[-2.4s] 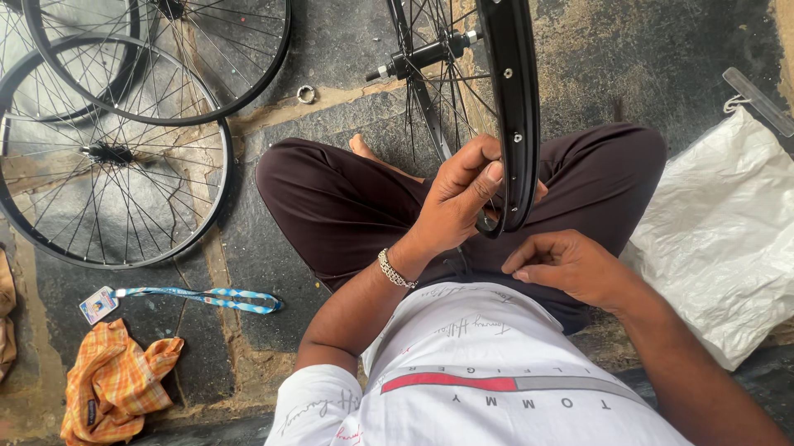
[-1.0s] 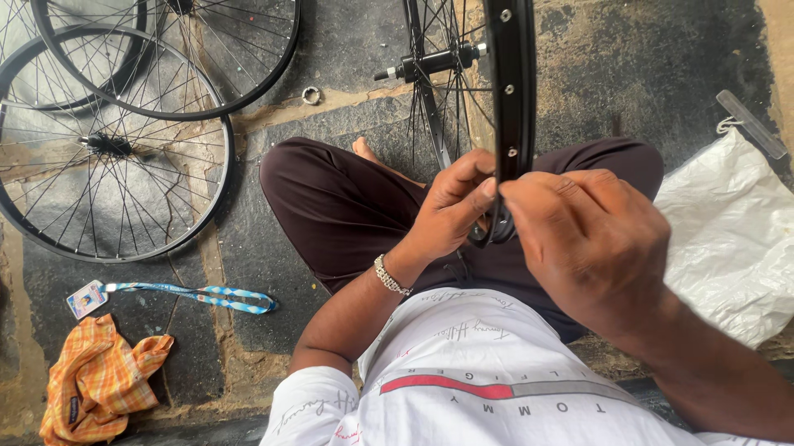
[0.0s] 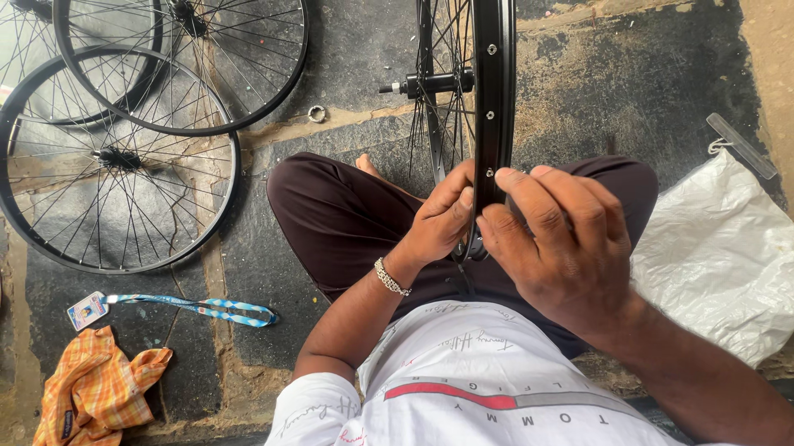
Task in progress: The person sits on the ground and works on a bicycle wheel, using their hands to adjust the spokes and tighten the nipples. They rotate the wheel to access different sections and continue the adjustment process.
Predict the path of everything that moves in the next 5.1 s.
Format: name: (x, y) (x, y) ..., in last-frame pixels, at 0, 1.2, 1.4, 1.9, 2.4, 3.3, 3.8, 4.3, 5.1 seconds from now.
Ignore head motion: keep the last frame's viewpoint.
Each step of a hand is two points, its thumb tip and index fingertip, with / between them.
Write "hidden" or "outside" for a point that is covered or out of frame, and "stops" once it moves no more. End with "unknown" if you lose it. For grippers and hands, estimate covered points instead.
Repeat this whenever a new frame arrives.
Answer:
black spoked bicycle wheel: (462, 84) (467, 79) (458, 85) (454, 77) (442, 81) (470, 86) (474, 89) (480, 83) (473, 78)
left hand: (467, 192)/(492, 189) (466, 193)/(490, 187) (462, 194)/(486, 188) (478, 191)/(495, 192) (511, 159)/(533, 192) (440, 141)/(426, 150) (451, 146)/(473, 170) (433, 106)/(433, 88) (439, 94)/(436, 83)
right hand: (481, 218)/(493, 204) (479, 216)/(501, 208) (476, 215)/(486, 206) (485, 239)/(524, 206) (446, 249)/(453, 237) (460, 244)/(474, 246) (476, 214)/(485, 206) stops

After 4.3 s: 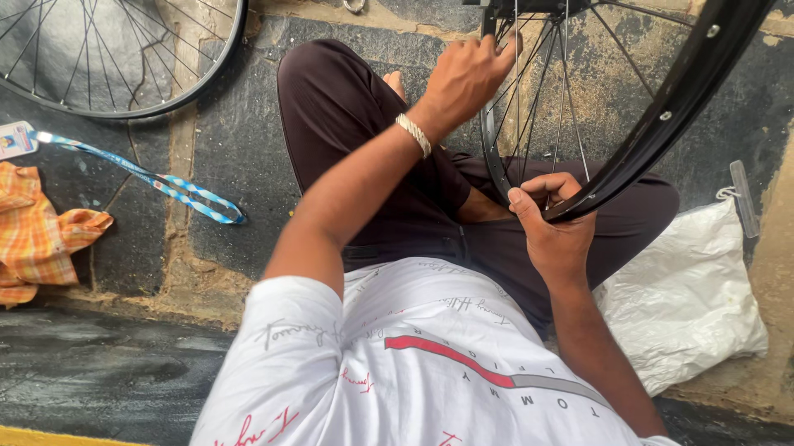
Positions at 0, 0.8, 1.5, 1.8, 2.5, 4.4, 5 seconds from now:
black spoked bicycle wheel: (571, 43) (564, 35) (583, 28) (602, 38) (583, 9) (575, 51) outside
left hand: (498, 55)/(506, 33) (509, 43)/(510, 29) (568, 116)/(595, 79) (637, 145)/(633, 95) (537, 27)/(538, 58) outside outside/(657, 10)
right hand: (513, 194)/(526, 190) (515, 187)/(526, 184) (520, 179)/(528, 162) (510, 187)/(526, 169) (593, 156)/(605, 142) (627, 285)/(631, 285) (767, 202)/(785, 192)

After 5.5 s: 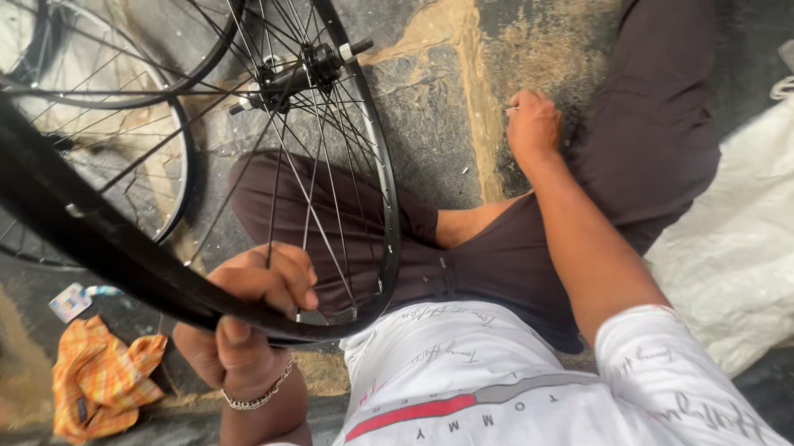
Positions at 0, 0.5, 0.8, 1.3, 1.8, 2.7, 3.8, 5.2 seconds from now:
black spoked bicycle wheel: (285, 93) (219, 193) (250, 226) (258, 197) (301, 191) (282, 201) (264, 199) (273, 190)
left hand: (233, 324)/(280, 303) (246, 352)/(281, 310) (299, 309)/(326, 282) (326, 320)/(357, 301) (370, 317)/(382, 323) (350, 322)/(373, 314) (375, 303)/(406, 294) (384, 289)/(422, 272)
right hand: (506, 109)/(515, 101) (474, 138)/(472, 134) (447, 175)/(448, 168) (455, 163)/(451, 158) (440, 275)/(428, 270) (402, 347)/(415, 344) (403, 330)/(408, 334) (441, 286)/(450, 286)

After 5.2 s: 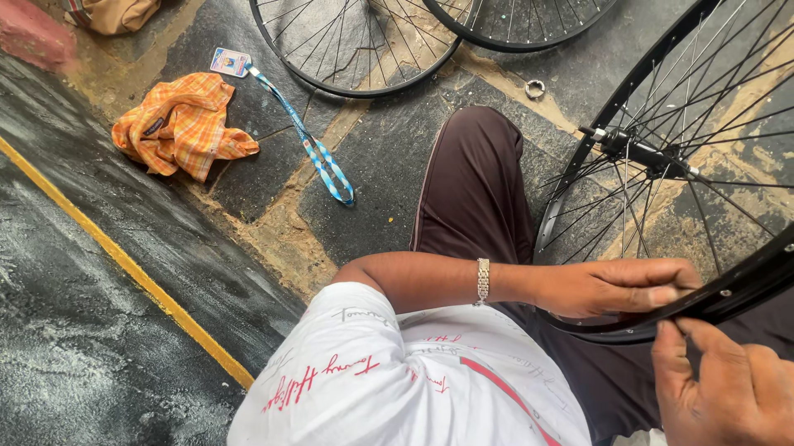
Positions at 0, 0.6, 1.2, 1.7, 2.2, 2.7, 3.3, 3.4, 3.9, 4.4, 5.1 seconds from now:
black spoked bicycle wheel: (651, 157) (654, 158) (659, 153) (686, 160) (682, 161) (679, 166) (695, 180) (686, 178) (702, 201) (716, 210) (687, 198)
small silver spoke nipple: hidden hidden hidden hidden hidden hidden (692, 343) (709, 338) outside outside (669, 350)
left hand: (666, 294)/(684, 311) (668, 299)/(678, 318) (680, 296)/(681, 321) (627, 292)/(636, 310) (616, 284)/(620, 302) (631, 289)/(609, 310) (609, 319)/(630, 291) (607, 320)/(637, 297) (621, 324)/(643, 314) (649, 331)/(654, 338) (650, 308)/(653, 321)
right hand: (679, 332)/(694, 339) (687, 338)/(700, 343) (716, 343)/(722, 349) (547, 351)/(532, 338) (538, 341)/(531, 327) (565, 336)/(562, 324) (697, 348)/(709, 347) (723, 341)/(730, 341) outside outside (665, 353)/(683, 355)

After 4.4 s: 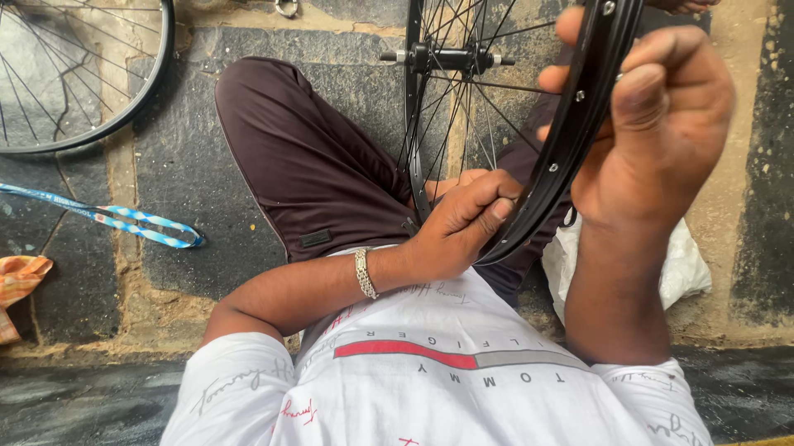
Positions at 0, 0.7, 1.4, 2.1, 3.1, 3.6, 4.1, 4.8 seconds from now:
black spoked bicycle wheel: (484, 68) (459, 69) (456, 66) (468, 71) (475, 84) (466, 88) (469, 84) (478, 79)
small silver spoke nipple: (619, 77) (532, 214) hidden hidden hidden hidden hidden hidden
left hand: (510, 207)/(519, 208) (496, 191)/(507, 197) (494, 196)/(510, 198) (491, 216)/(500, 217) (497, 223)/(506, 222) (502, 221)/(520, 218) (505, 211)/(531, 197) (500, 201)/(523, 202)
right hand: (638, 95)/(622, 79) (530, 219)/(544, 210) (495, 222)/(516, 215) (501, 226)/(510, 217) (518, 242)/(538, 233) (523, 244)/(540, 240) (522, 239)/(528, 237) (509, 225)/(525, 226)

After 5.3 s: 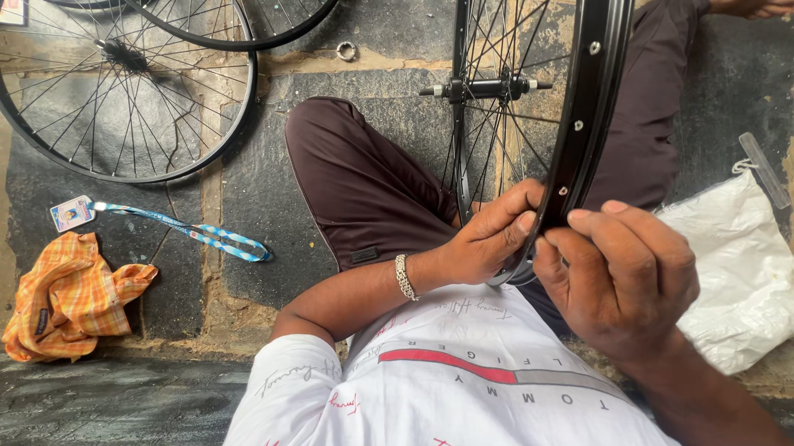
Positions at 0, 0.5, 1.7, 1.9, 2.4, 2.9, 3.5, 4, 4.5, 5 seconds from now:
black spoked bicycle wheel: (509, 92) (506, 96) (511, 84) (508, 87) (520, 92) (524, 77) (517, 72) (520, 76) (546, 96) (553, 103)
left hand: (530, 219)/(552, 224) (534, 225)/(547, 231) (516, 219)/(524, 218) (515, 214)/(523, 218) (522, 214)/(544, 203) (475, 141)/(470, 114) (493, 155)/(479, 176) (503, 163)/(492, 166) (469, 169)/(462, 172) (468, 187)/(468, 181)
right hand: (536, 230)/(559, 227) (547, 238)/(556, 237) (538, 231)/(555, 219) (533, 221)/(552, 218) (531, 235)/(552, 228) (566, 237)/(535, 224) (618, 206)/(571, 201) (551, 204)/(552, 191) (550, 205)/(553, 191) (554, 196)/(555, 181)

